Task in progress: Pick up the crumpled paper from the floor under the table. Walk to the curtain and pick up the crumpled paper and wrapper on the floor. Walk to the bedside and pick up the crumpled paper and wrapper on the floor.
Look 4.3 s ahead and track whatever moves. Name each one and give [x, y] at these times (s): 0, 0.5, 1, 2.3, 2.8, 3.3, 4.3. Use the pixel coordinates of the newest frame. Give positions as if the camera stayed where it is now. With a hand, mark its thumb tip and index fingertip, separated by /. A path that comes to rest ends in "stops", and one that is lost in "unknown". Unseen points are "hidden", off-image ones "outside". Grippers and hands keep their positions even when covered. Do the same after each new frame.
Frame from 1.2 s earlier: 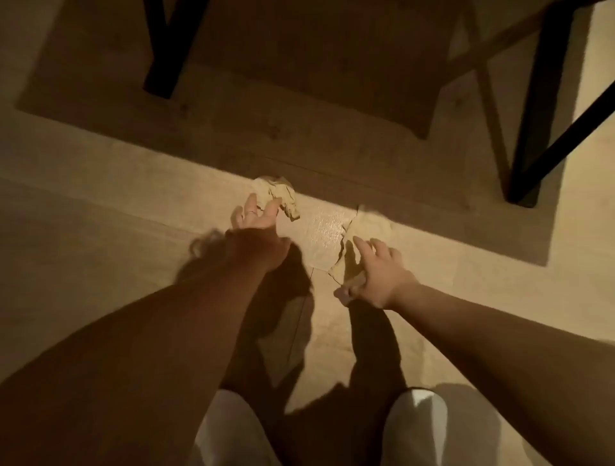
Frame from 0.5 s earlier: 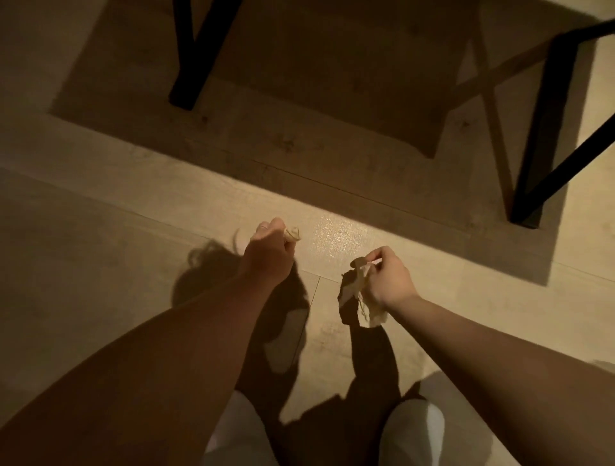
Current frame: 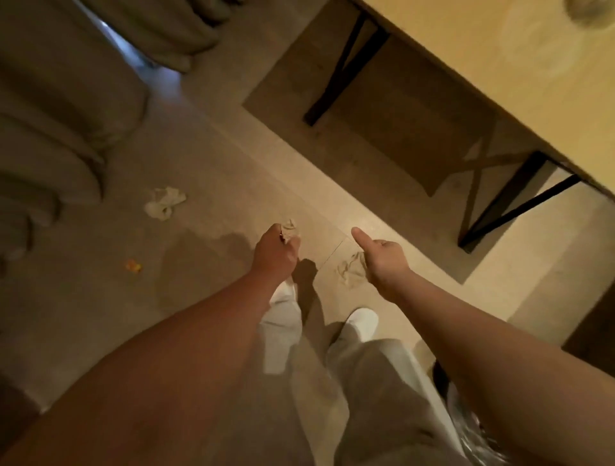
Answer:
small crumpled beige paper: [289, 229] [73, 282] outside [130, 260] [98, 275] outside outside
large crumpled beige paper: [354, 269] [193, 263] [47, 239] [181, 214] [142, 227] outside outside
crumpled beige paper: [164, 202] [164, 202] [164, 202] [163, 203] [124, 214] outside outside
yellow-orange wrapper: [134, 266] [134, 266] [134, 266] [135, 256] [105, 269] outside hidden
left hand: [296, 234]/[291, 240] [102, 286]/[102, 280] outside [138, 260]/[133, 266] [107, 273]/[110, 277] outside outside
right hand: [354, 228]/[373, 256] [171, 234]/[193, 235] [25, 223]/[44, 217] [161, 216]/[166, 212] [122, 219]/[125, 217] outside outside

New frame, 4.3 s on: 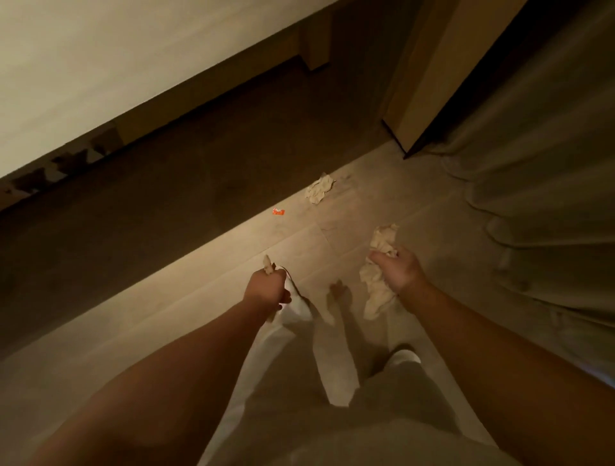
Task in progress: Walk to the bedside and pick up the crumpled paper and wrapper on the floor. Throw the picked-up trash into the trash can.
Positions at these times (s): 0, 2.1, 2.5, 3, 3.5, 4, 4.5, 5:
small crumpled beige paper: [268, 265] [278, 213] [277, 192] [291, 217] [347, 449] outside outside outside
large crumpled beige paper: [376, 288] [327, 223] [341, 241] [332, 333] outside outside outside outside
crumpled off-white paper: [319, 188] [318, 200] [339, 201] [375, 297] outside outside outside outside
red-orange wrapper: [278, 211] [285, 215] [288, 199] [303, 234] outside outside outside outside
left hand: [281, 273]/[284, 281] [285, 211]/[277, 215] [288, 197]/[282, 203] [308, 235]/[293, 238] outside outside outside outside
right hand: [368, 254]/[371, 256] [322, 201]/[326, 199] [344, 208]/[346, 206] [366, 299]/[356, 302] outside outside outside outside

